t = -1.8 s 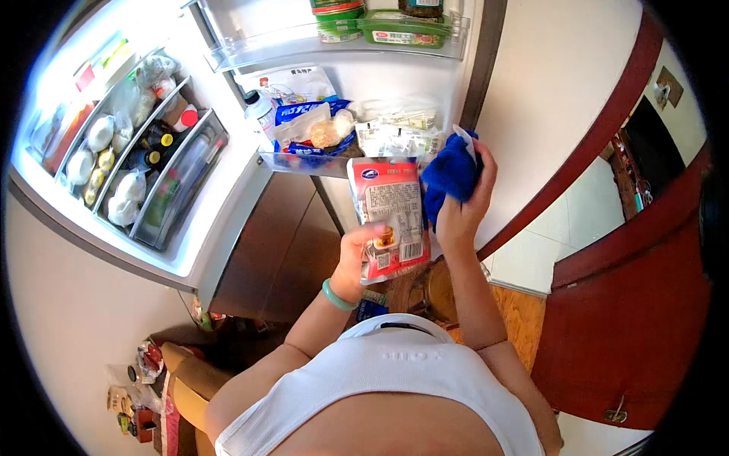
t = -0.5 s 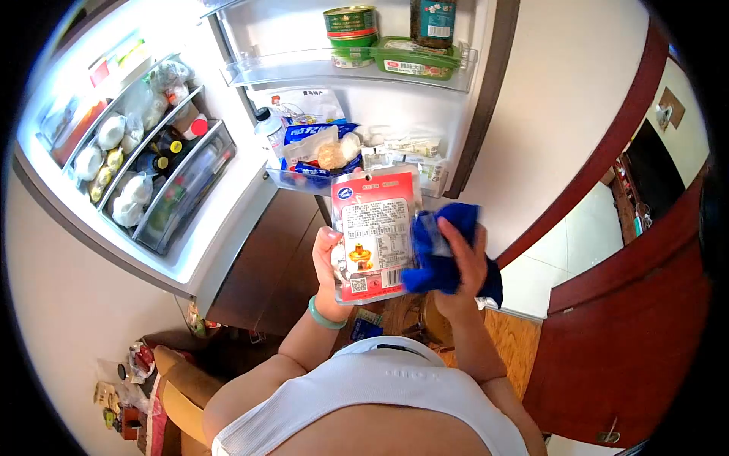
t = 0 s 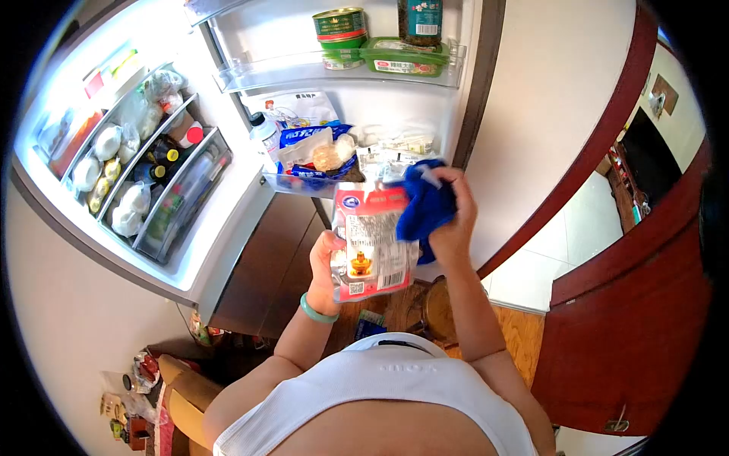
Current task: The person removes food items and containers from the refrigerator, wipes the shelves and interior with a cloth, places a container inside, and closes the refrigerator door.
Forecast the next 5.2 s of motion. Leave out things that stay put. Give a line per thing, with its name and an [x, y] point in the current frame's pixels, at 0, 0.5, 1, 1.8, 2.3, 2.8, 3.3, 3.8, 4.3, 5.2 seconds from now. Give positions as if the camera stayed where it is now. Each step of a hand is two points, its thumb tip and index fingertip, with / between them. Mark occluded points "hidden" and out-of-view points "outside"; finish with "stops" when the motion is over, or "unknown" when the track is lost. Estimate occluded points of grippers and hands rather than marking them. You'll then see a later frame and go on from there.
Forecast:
red and silver seasoning pouch: [375, 242] [359, 234] [367, 208] [119, 89] [174, 37] [236, 41] [226, 47] stops
blue cleaning cloth: [425, 205] [439, 215] [398, 279] [439, 279] [457, 293] [448, 294] [449, 296] [448, 295] [450, 297] [428, 289]
left hand: [336, 242]/[370, 218] [337, 239]/[369, 212] [388, 249]/[367, 189] [163, 81]/[156, 76] [202, 32]/[199, 30] [243, 29]/[240, 31] [205, 38]/[192, 36] outside outside outside
right hand: [420, 193]/[431, 175] [432, 209]/[445, 178] [397, 254]/[393, 225] [439, 247]/[424, 245] [457, 264]/[447, 261] [452, 264]/[441, 263] [454, 265]/[444, 263] [458, 262]/[446, 263] [461, 265]/[448, 267] [434, 261]/[423, 258]

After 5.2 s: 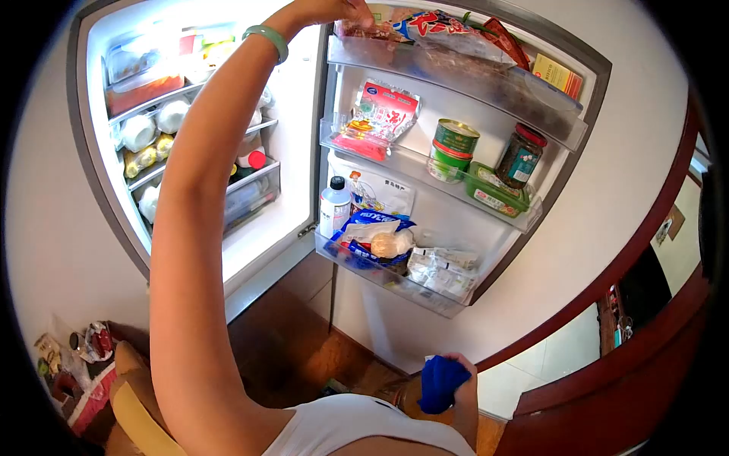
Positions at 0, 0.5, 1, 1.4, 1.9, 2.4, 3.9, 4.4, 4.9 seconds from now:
blue cleaning cloth: [441, 382] [420, 379] [426, 377] [421, 380] [422, 385] [412, 381] [419, 385] [483, 92] [451, 37]
cream and red hot pot sauce pouch: [380, 22] [395, 1] [335, 22] [359, 113] [370, 97] [366, 114] [359, 111] stops
clear packet of brown sauce: hidden [367, 40] [367, 40] [367, 40] [367, 40] [367, 40] [370, 27] stops
left hand: [360, 21]/[367, 19] outside outside [363, 99]/[373, 95] [375, 91]/[386, 88] [385, 114]/[389, 111] [364, 3]/[363, 11] [377, 6]/[381, 10] outside/[379, 3]
right hand: [452, 360]/[443, 356] [427, 361]/[425, 353] [433, 358]/[430, 352] [432, 358]/[426, 355] [430, 370]/[423, 363] [425, 361]/[412, 358] [427, 365]/[418, 363] [502, 62]/[457, 1] [412, 22]/[419, 31]

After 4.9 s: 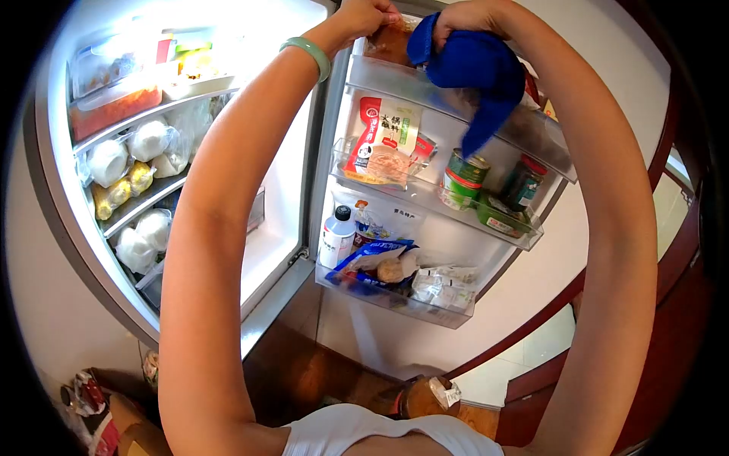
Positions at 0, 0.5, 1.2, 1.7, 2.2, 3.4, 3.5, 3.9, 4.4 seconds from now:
blue cleaning cloth: [476, 71] [474, 70] [504, 210] [440, 223] [438, 253] [411, 174] [414, 174] [409, 169] [405, 167]
clear packet of brown sauce: [390, 44] [331, 17] [387, 127] [377, 150] [381, 171] [361, 154] [360, 155] [362, 155] [358, 149]
left hand: [392, 15]/[394, 20] outside [376, 101]/[383, 104] [379, 127]/[380, 121] [422, 172]/[416, 173] [357, 149]/[344, 135] [359, 149]/[344, 135] [354, 154]/[346, 139] [355, 149]/[352, 120]
right hand: [438, 50]/[443, 60] [434, 52]/[443, 62] [478, 189]/[444, 174] [420, 190]/[407, 185] [442, 233]/[438, 180] [392, 137]/[386, 147] [392, 139]/[386, 149] [401, 131]/[391, 139] [390, 137]/[380, 128]

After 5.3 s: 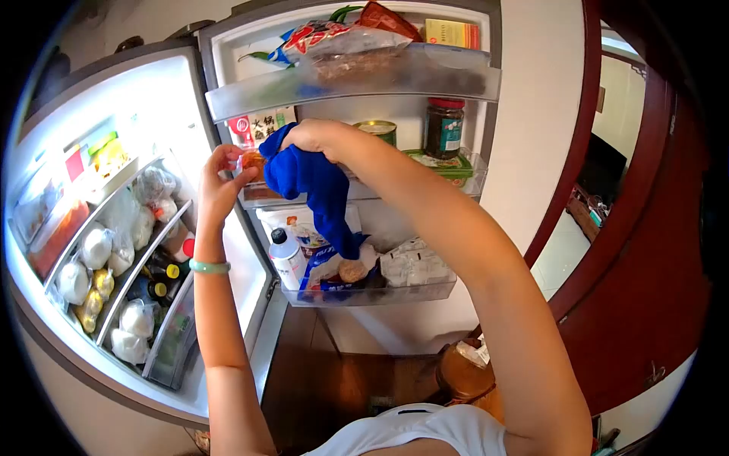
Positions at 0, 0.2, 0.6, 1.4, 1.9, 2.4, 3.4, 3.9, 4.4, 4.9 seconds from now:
blue cleaning cloth: [309, 182] [328, 192] [518, 336] [542, 400] [544, 401] [522, 382] [432, 408] [419, 397] [422, 396] [465, 382]
clear packet of beige food: [470, 352] [470, 352] [470, 352] [470, 352] [469, 356] [480, 377] [437, 416] [415, 413] [417, 409] [445, 375]
green soup mix packet: hidden hidden [382, 401] [382, 401] [382, 401] [382, 401] [382, 401] [382, 401] [380, 397] [390, 371]
left hand: [253, 171]/[243, 152] [243, 169]/[232, 154] [322, 238]/[321, 229] [466, 353]/[450, 362] [467, 348]/[454, 361] [481, 374]/[467, 368] [381, 418]/[368, 416] [386, 412]/[369, 409] [381, 406]/[381, 407] [385, 394]/[385, 391]
right hand: [273, 149]/[279, 157] [303, 148]/[310, 123] [513, 324]/[503, 318] [541, 386]/[541, 389] [540, 389]/[540, 392] [510, 384]/[505, 373] [447, 416]/[444, 410] [431, 411]/[420, 412] [441, 409]/[423, 410] [454, 373]/[451, 368]

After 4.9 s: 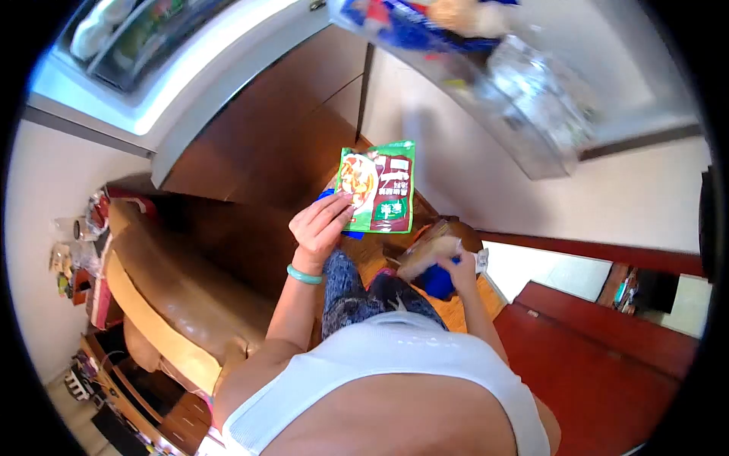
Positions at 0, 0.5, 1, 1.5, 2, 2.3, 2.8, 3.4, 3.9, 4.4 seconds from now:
blue cleaning cloth: [436, 279] [427, 268] [431, 285] [449, 272] [498, 322] [540, 286] [534, 286] [501, 312] [497, 308] [540, 261]
clear packet of beige food: [428, 252] [444, 253] stops
green soup mix packet: [377, 188] [447, 253] [460, 245] [463, 274] [568, 195] [638, 174] hidden hidden hidden hidden
blue pouch of dried shrimp: [339, 219] [394, 231] [443, 146] [492, 308] [582, 246] [613, 223] [595, 207] [563, 249] [563, 246] [610, 187]
left hand: [345, 213]/[348, 209] [404, 240]/[404, 233] [428, 197]/[430, 195] [556, 232]/[528, 205] [602, 159]/[621, 141] [621, 159]/[600, 126] unknown
right hand: [437, 258]/[439, 249] [448, 256]/[443, 258] [450, 274]/[456, 268] [487, 265]/[447, 199] [548, 288]/[547, 204] [577, 221]/[593, 196] [580, 234]/[600, 208] [548, 269]/[569, 259] [544, 270]/[568, 256] [601, 207]/[603, 192]

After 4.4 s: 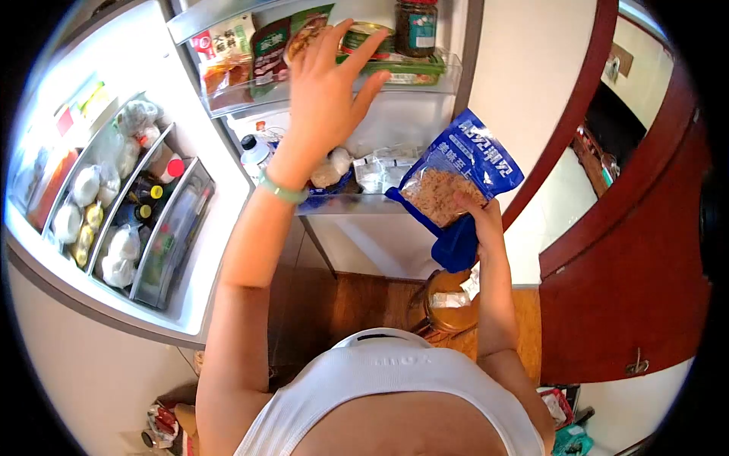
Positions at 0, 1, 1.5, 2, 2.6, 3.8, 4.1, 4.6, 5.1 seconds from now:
blue cleaning cloth: [456, 246] [457, 264] [447, 271] [447, 273] [453, 296] [456, 302] [454, 300] [453, 261] [435, 234]
green soup mix packet: [287, 48] [287, 48] [274, 39] [358, 152] [430, 211] [429, 221] [424, 219] [425, 178] [236, 33]
blue pouch of dried shrimp: [457, 178] [458, 196] [440, 204] [440, 244] [448, 247] [445, 256] [442, 254] [441, 218] [415, 192]
green tin can with gold lid: [367, 39] [367, 39] [367, 39] [367, 39] [332, 36] [276, 80] stops
left hand: [383, 71]/[384, 33] [289, 52]/[276, 44] [271, 51]/[250, 45] [328, 147]/[332, 135] [347, 35]/[315, 24] [358, 61]/[346, 42] [356, 60]/[346, 54] [405, 200]/[400, 187] [217, 44]/[222, 53]
right hand: [456, 195]/[457, 184] [458, 215]/[462, 198] [441, 228]/[448, 206] [447, 255]/[450, 192] [448, 262]/[464, 227] [444, 270]/[457, 235] [442, 269]/[454, 233] [442, 235]/[450, 188] [413, 205]/[422, 159]

